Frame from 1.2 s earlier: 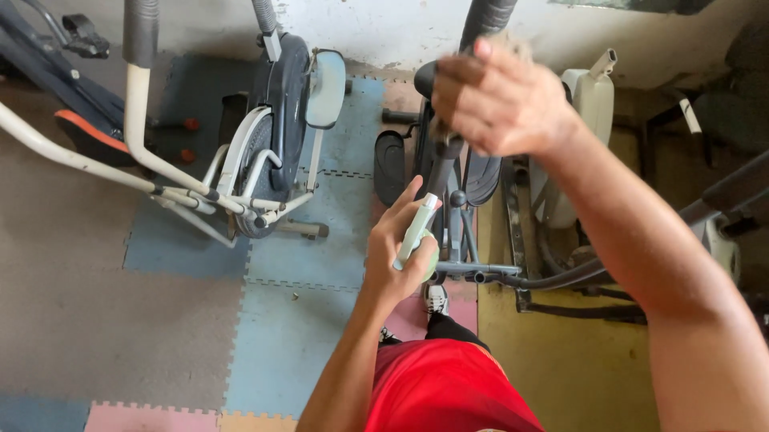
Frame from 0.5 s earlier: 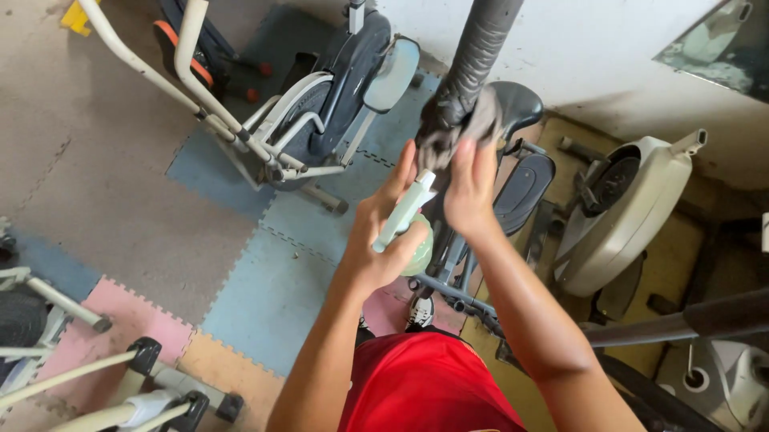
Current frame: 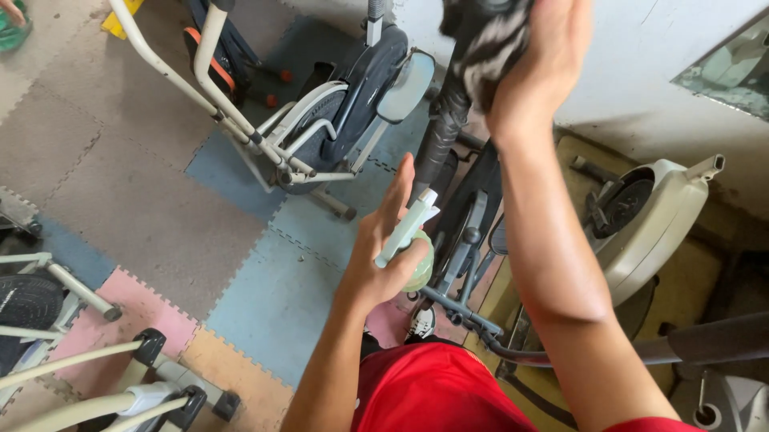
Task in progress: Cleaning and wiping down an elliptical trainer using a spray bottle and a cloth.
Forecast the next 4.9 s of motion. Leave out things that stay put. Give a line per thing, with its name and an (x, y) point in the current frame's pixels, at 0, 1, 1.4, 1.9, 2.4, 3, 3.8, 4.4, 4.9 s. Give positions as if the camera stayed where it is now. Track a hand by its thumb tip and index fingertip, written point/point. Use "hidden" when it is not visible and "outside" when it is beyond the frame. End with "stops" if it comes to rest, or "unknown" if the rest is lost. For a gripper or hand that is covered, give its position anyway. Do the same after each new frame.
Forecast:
pale green spray bottle: (412, 244) (423, 266) (418, 249) (403, 227) (368, 246) (336, 280) (341, 314) (394, 306) (401, 313)
gray-brown cleaning cloth: (490, 50) outside (467, 113) (492, 0) (407, 194) (385, 197) (402, 277) (446, 314) (437, 288)
left hand: (417, 243)/(400, 155) (428, 267)/(415, 170) (421, 245)/(414, 156) (409, 215)/(397, 141) (368, 233)/(359, 177) (338, 271)/(338, 228) (349, 305)/(357, 293) (400, 302)/(400, 293) (408, 307)/(409, 295)
right hand: (543, 15)/outside outside (489, 105)/(486, 61) (501, 16)/outside (404, 201)/(404, 174) (381, 201)/(411, 176) (404, 289)/(405, 270) (452, 323)/(453, 304) (445, 296)/(443, 276)

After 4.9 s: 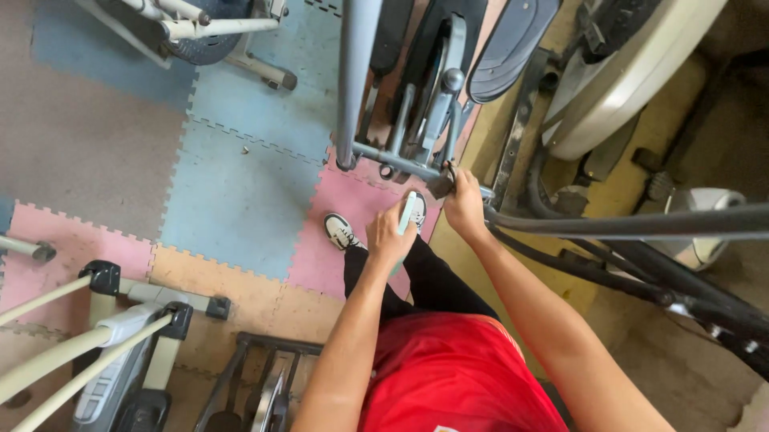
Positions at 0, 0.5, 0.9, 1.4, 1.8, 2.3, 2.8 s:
pale green spray bottle: (404, 228) (356, 234) (348, 236) (349, 232) (362, 225) (371, 223) (396, 218)
gray-brown cleaning cloth: (443, 182) (368, 144) (380, 159) (349, 138) (449, 176) (409, 154) (436, 122)
left hand: (412, 219)/(410, 202) (362, 228)/(355, 202) (354, 233)/(349, 207) (356, 228)/(351, 202) (368, 223)/(364, 196) (378, 222)/(376, 195) (403, 212)/(403, 192)
right hand: (455, 190)/(449, 164) (377, 149)/(369, 129) (393, 167)/(376, 154) (377, 153)/(356, 138) (455, 186)/(452, 177) (423, 170)/(407, 151) (428, 137)/(437, 115)

